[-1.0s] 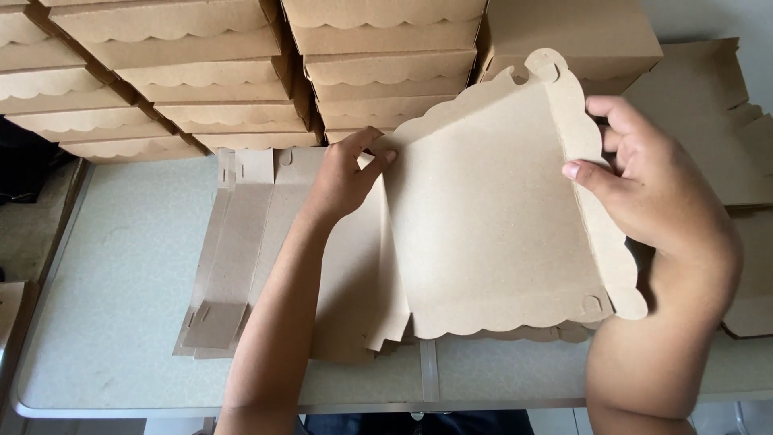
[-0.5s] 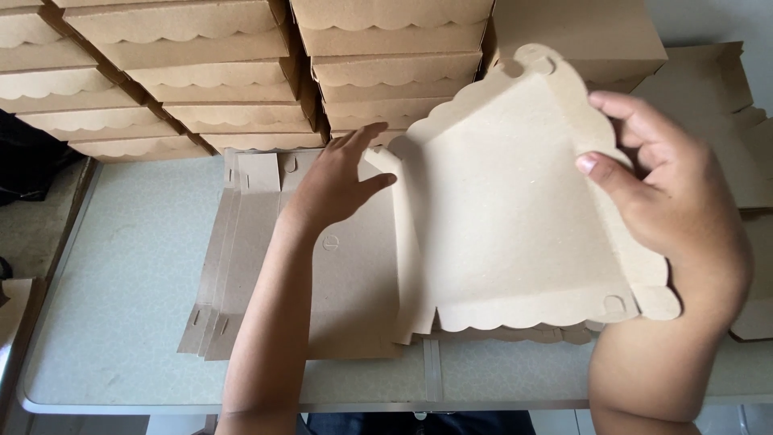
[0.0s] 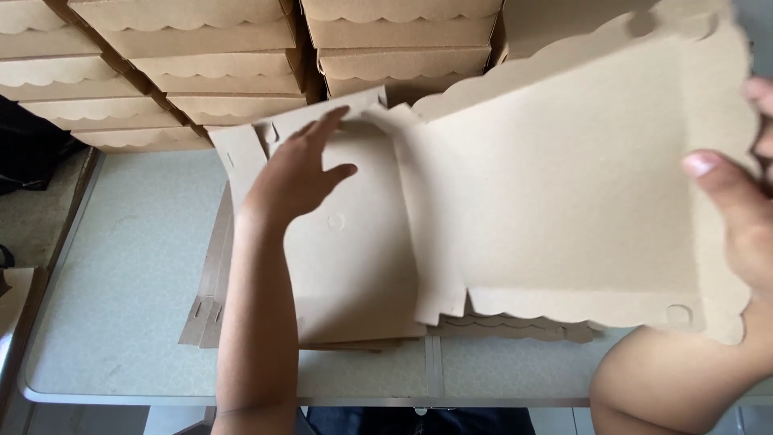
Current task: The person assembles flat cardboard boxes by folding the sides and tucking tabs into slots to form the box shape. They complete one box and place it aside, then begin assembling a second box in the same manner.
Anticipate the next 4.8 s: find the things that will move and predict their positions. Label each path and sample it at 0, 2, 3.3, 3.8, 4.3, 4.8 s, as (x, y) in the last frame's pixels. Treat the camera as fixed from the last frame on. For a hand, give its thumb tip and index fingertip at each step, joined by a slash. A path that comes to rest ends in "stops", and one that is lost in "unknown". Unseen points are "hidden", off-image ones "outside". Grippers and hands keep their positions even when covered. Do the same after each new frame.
brown cardboard box blank with scalloped lid: (465, 211) (496, 190) (503, 186) (486, 183) stops
left hand: (352, 168)/(346, 107) (391, 191)/(398, 188) (399, 182)/(396, 195) stops
right hand: (703, 153)/(751, 87) (730, 79)/(718, 66) (420, 184)/(424, 174) (409, 207)/(409, 185) stops

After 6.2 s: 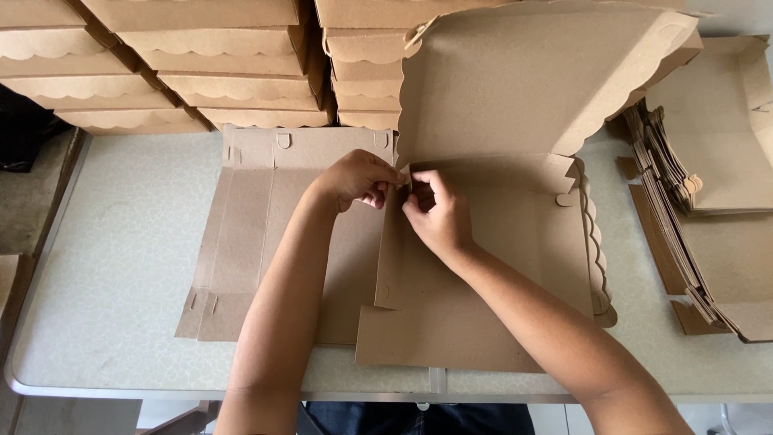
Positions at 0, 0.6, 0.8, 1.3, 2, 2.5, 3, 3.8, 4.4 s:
brown cardboard box blank with scalloped lid: (493, 179) (492, 173) (492, 176) (493, 178) (495, 181) (500, 228) (496, 187) (491, 175) (490, 176)
left hand: (400, 180)/(399, 186) (409, 175)/(404, 183) (407, 176)/(400, 185) (407, 176)/(400, 185) (416, 175)/(407, 187) (405, 173)/(401, 186) stops
right hand: (414, 198)/(415, 178) (414, 187)/(420, 184) (414, 188)/(419, 188) (411, 192)/(417, 193) (415, 185)/(417, 180) (409, 181)/(427, 182) (418, 186)/(431, 145) (411, 188)/(412, 179) (414, 188)/(418, 181)

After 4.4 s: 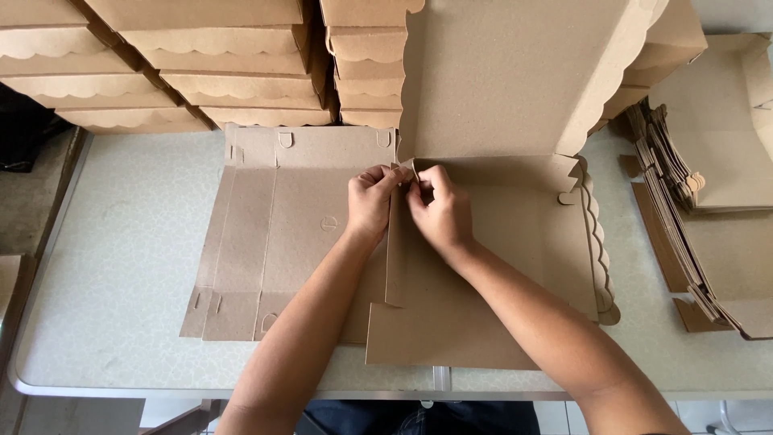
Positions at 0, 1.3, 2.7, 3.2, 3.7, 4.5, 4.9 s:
left hand: (409, 169)/(406, 180) (415, 164)/(408, 185) (396, 177)/(398, 167) (400, 179)/(412, 172) (401, 172)/(408, 174) (413, 173)/(417, 172) (413, 176)/(414, 176)

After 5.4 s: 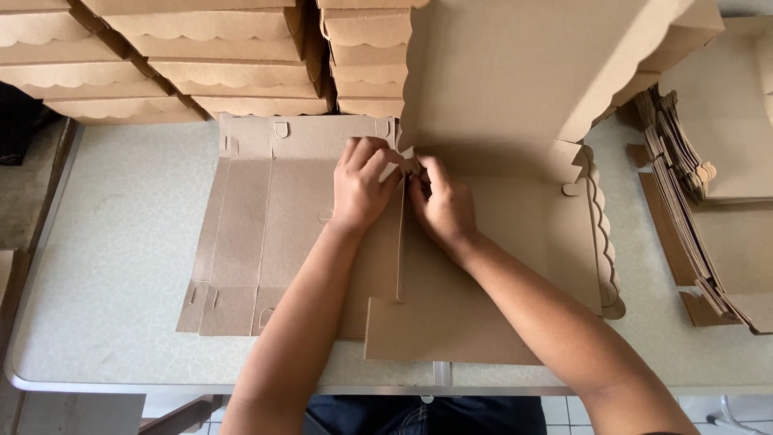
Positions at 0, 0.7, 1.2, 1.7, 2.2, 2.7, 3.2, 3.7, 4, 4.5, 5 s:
brown cardboard box blank with scalloped lid: (494, 163) (493, 164) (496, 162) (495, 162) (489, 163) (489, 164) (424, 163) (418, 161) (411, 166) stops
left hand: (400, 160)/(398, 159) (402, 165)/(408, 161) (404, 166)/(415, 161) (403, 161)/(405, 158) (409, 166)/(400, 166) (398, 164)/(389, 185) (345, 143)/(340, 170) (332, 156)/(321, 180) (398, 161)/(397, 158) (437, 235)/(451, 193) (457, 264)/(475, 201)
right hand: (412, 179)/(415, 161) (414, 179)/(415, 164) (418, 165)/(414, 157) (415, 162)/(414, 155) (408, 170)/(409, 170) (407, 175)/(405, 168) (509, 161)/(532, 134) (499, 165)/(503, 152) (490, 163)/(494, 162) (484, 159)/(487, 165) (485, 154)/(484, 160)

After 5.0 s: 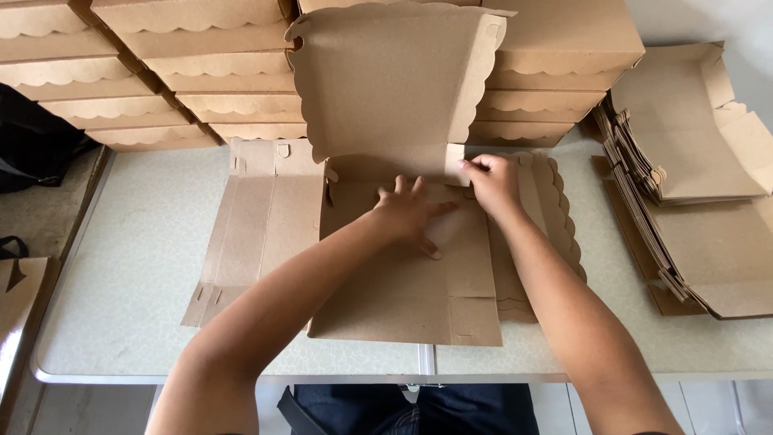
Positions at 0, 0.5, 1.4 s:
left hand: (438, 259)/(452, 204) (448, 177)/(432, 189) (436, 183)/(436, 190)
right hand: (463, 166)/(463, 171) (445, 180)/(453, 198) (475, 189)/(476, 198)

